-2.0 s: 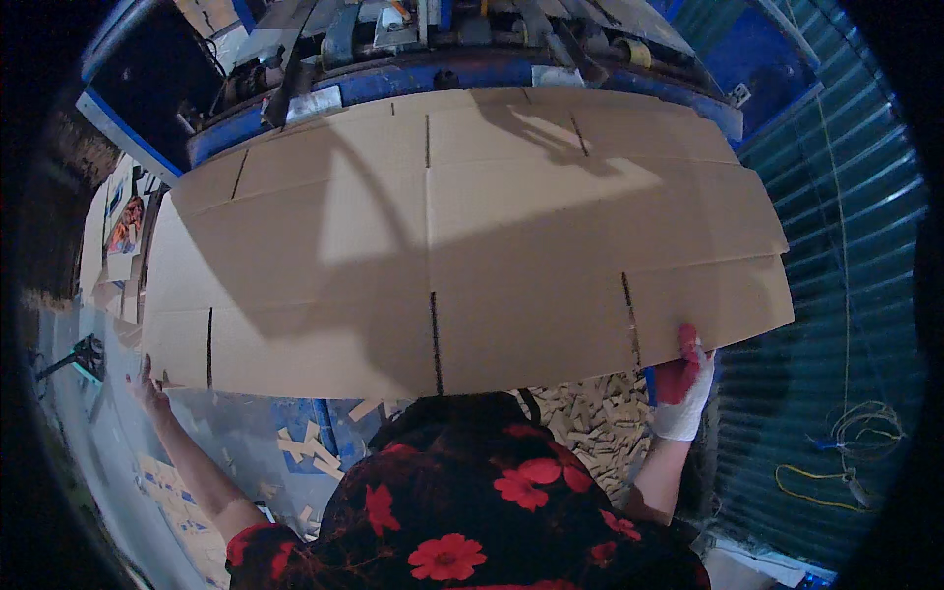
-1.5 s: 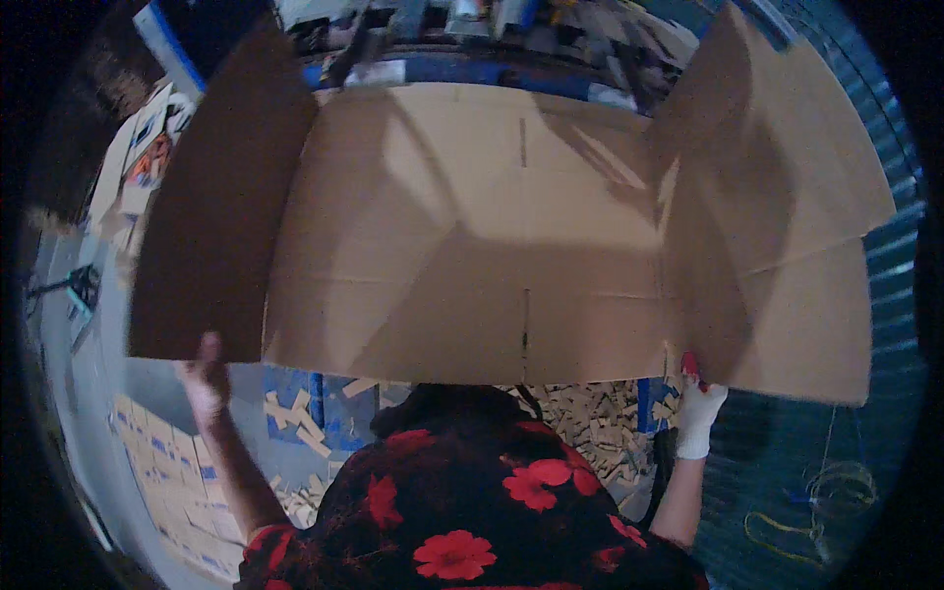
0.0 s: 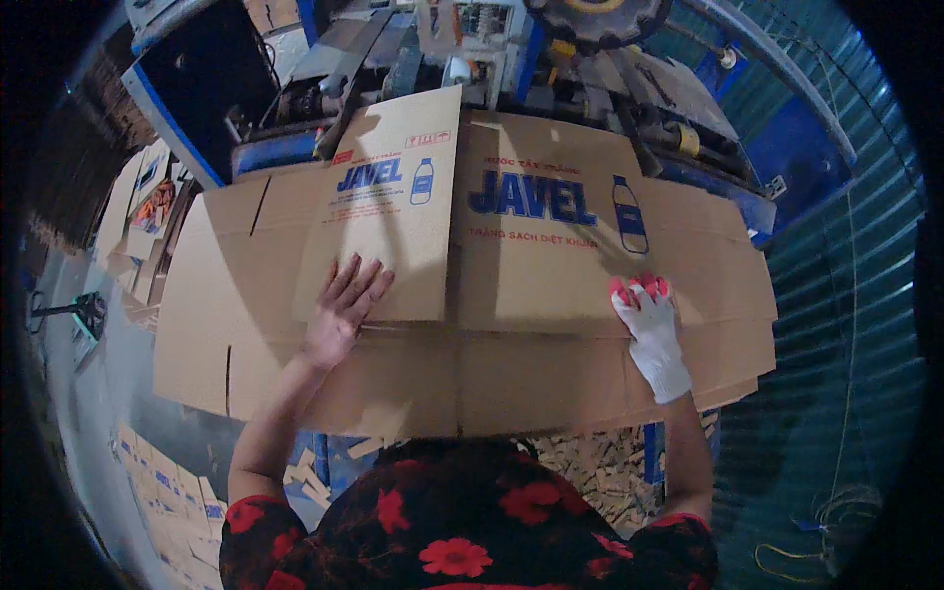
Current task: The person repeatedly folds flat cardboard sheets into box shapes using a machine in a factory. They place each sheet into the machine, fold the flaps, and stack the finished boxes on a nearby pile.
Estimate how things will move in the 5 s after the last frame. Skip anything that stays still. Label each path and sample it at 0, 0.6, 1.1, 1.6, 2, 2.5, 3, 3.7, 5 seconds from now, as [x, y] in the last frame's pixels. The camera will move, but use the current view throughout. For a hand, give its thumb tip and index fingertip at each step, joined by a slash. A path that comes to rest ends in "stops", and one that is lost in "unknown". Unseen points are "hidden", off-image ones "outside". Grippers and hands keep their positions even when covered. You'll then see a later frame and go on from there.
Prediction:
JAVEL cardboard box blank: [479, 224] [535, 95] hidden hidden hidden hidden hidden hidden hidden
JAVEL cardboard box blank: [465, 361] [507, 279] [487, 320] [480, 323] [463, 329] [456, 324] [467, 275] [491, 115] hidden
JAVEL cardboard box blank: hidden hidden hidden hidden hidden hidden [449, 393] [449, 393] [506, 320]
left hand: [370, 309]/[387, 271] [256, 244]/[244, 219] [164, 349]/[148, 341] [146, 370]/[136, 353] [194, 393]/[187, 368] [352, 431]/[373, 395] [353, 363]/[362, 319] [352, 181]/[366, 148] [158, 333]/[164, 318]
right hand: [639, 322]/[616, 293] [656, 251]/[675, 222] [703, 412]/[726, 411] [698, 430]/[719, 410] [687, 444]/[700, 416] [645, 440]/[632, 412] [644, 378]/[628, 343] [628, 191]/[624, 160] [702, 410]/[719, 397]

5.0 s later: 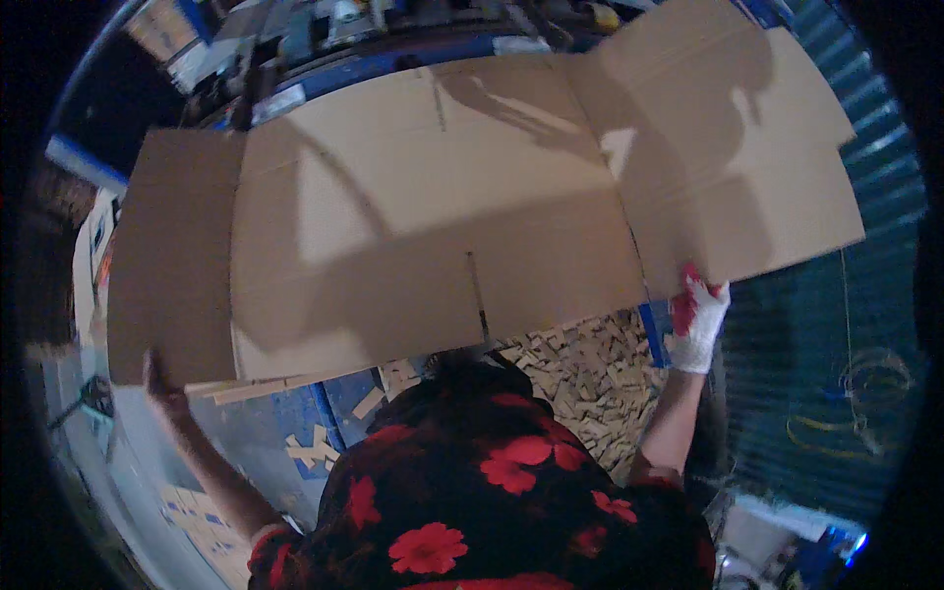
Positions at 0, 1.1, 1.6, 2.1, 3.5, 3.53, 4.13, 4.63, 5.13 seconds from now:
JAVEL cardboard box blank: [443, 214] [412, 226] [437, 222] [410, 231] [401, 237] [402, 237] [403, 232] [416, 164] [406, 54]
left hand: [143, 363]/[145, 348] [329, 385]/[338, 336] [253, 242]/[245, 240] [261, 238]/[251, 236] [339, 420]/[305, 358] [341, 419]/[306, 357] [333, 398]/[329, 355] [287, 303]/[293, 262] [287, 154]/[292, 119]
right hand: [689, 271]/[705, 255] [635, 325]/[613, 282] [632, 167]/[635, 165] [622, 160]/[627, 161] [401, 130]/[404, 132] [405, 122]/[406, 125] [674, 342]/[670, 243] [566, 250]/[544, 210] [492, 104]/[475, 76]

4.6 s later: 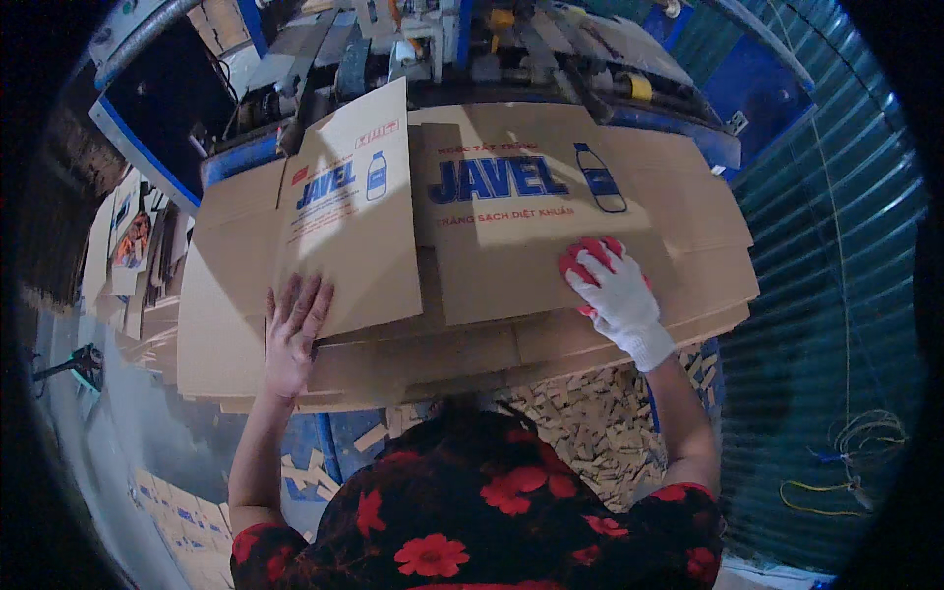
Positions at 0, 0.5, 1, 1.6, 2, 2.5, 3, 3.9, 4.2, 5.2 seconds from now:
JAVEL cardboard box blank: [457, 214] [455, 103] hidden hidden hidden hidden hidden hidden hidden hidden
JAVEL cardboard box blank: [465, 347] [465, 347] [482, 245] [466, 269] [440, 274] [436, 265] [459, 217] hidden hidden hidden
JAVEL cardboard box blank: hidden hidden hidden hidden hidden hidden [479, 352] [478, 277] [485, 294] [437, 277]
left hand: [315, 326]/[328, 288] [329, 181]/[338, 148] [187, 332]/[168, 330] [178, 364]/[168, 366] [206, 362]/[200, 343] [355, 397]/[370, 355] [342, 313]/[349, 272] [188, 356]/[181, 354] [191, 369]/[177, 370] [355, 399]/[369, 363]
right hand: [586, 310]/[570, 271] [530, 164]/[517, 134] [653, 272]/[688, 241] [696, 335]/[718, 329] [655, 366]/[671, 335] [623, 355]/[615, 345] [611, 300]/[591, 274] [686, 309]/[731, 290] [717, 361]/[741, 371] [605, 370]/[600, 369]

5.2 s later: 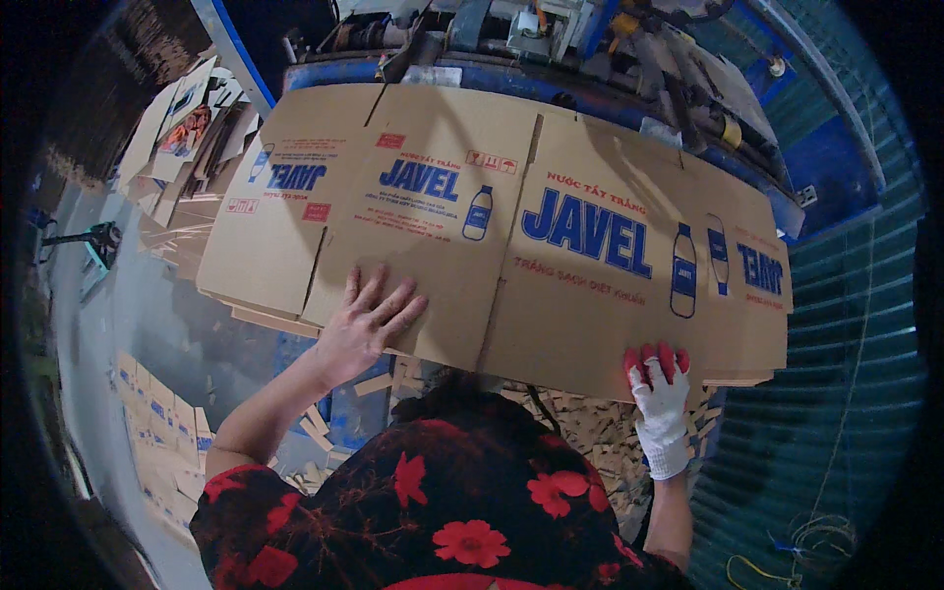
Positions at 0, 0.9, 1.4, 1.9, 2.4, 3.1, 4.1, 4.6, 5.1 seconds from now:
JAVEL cardboard box blank: [509, 236] [527, 242] [507, 242] [522, 234] [535, 184] [539, 139] hidden hidden hidden
JAVEL cardboard box blank: [273, 206] [273, 206] [273, 206] [273, 206] [273, 206] [273, 206] [454, 229] [397, 154] [399, 145]
left hand: [390, 333]/[419, 298] [367, 207]/[346, 180] [379, 218]/[359, 182] [376, 318]/[384, 263] [362, 248]/[389, 201] [396, 191]/[413, 151] [226, 279]/[201, 278] [159, 216]/[153, 193] unknown
right hand: [638, 376]/[636, 373] [693, 278]/[704, 267] [687, 280]/[701, 259] [623, 393]/[628, 343] [617, 342]/[622, 293] [627, 260]/[627, 230] [665, 372]/[683, 327] [828, 304]/[818, 280] [838, 123]/[830, 111]

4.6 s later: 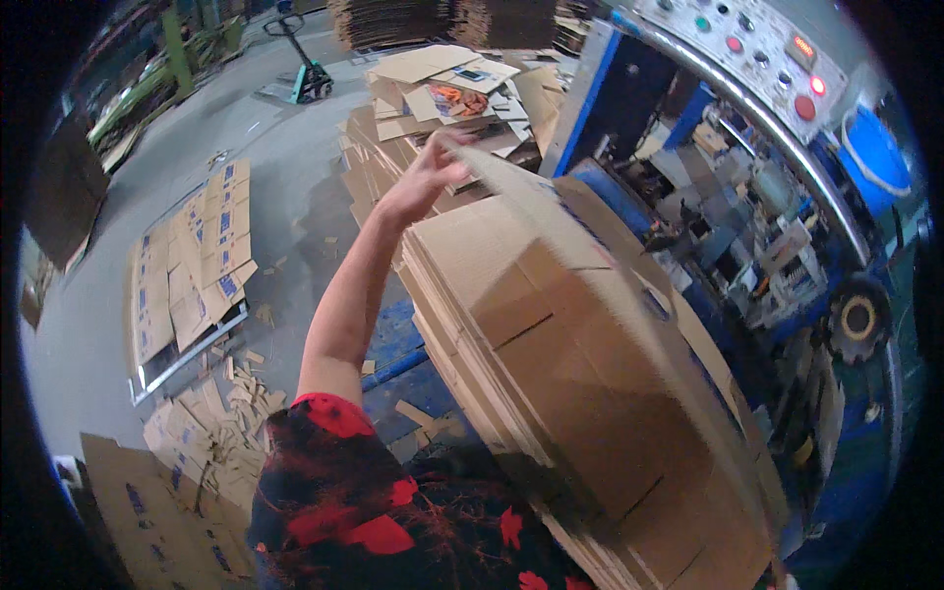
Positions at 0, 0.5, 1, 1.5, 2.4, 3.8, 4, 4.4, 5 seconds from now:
JAVEL cardboard box blank: [634, 310] [629, 298] [619, 435] [634, 454] [650, 424] [656, 414] [655, 415] [672, 412] [705, 426]
left hand: [469, 164]/[469, 138] outside [397, 226]/[389, 196] [379, 244]/[390, 242] [509, 416]/[557, 415] [585, 286]/[582, 281] [586, 293]/[581, 285] [603, 306]/[594, 286] [549, 396]/[592, 375]
right hand: outside/[787, 578] [878, 476]/[880, 465] [724, 542]/[761, 527] outside [647, 571]/[652, 563] [733, 512]/[724, 524] [736, 511]/[728, 525] [691, 521]/[718, 507] [622, 551]/[646, 523]

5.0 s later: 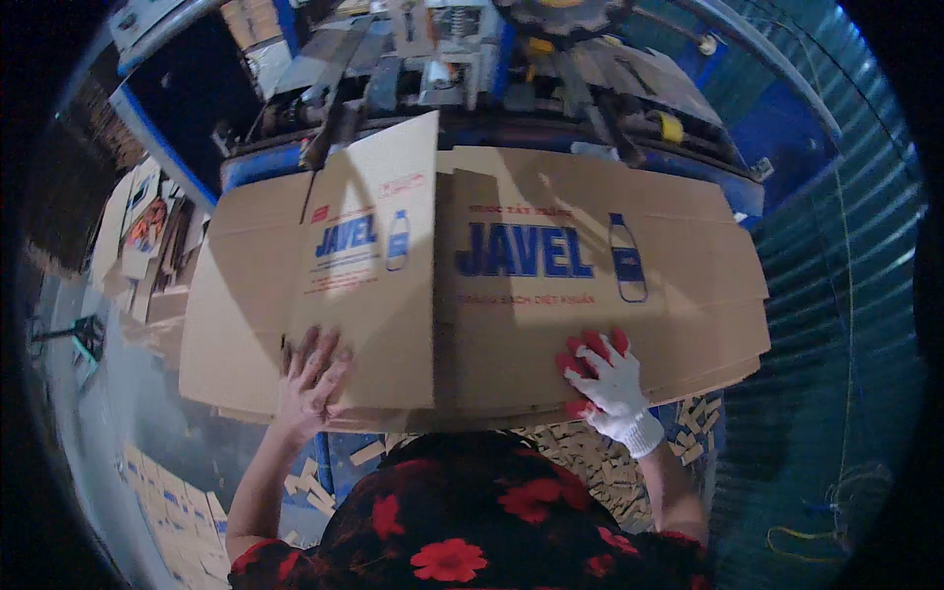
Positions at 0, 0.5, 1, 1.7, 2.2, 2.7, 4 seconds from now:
JAVEL cardboard box blank: [472, 280] [473, 231] [420, 119] hidden hidden hidden hidden
JAVEL cardboard box blank: [243, 302] [243, 302] [243, 302] [508, 413] [496, 431] [445, 476] [486, 268]
left hand: [350, 398]/[349, 351] [385, 317]/[390, 267] [236, 392]/[221, 379] [183, 415]/[174, 405] [176, 434]/[182, 415] [283, 505]/[270, 484] [360, 338]/[364, 302]
right hand: [583, 411]/[569, 375] [585, 326]/[580, 299] [683, 389]/[699, 361] [697, 486]/[716, 476] [717, 480]/[723, 462] [660, 522]/[671, 507] [671, 352]/[654, 318]

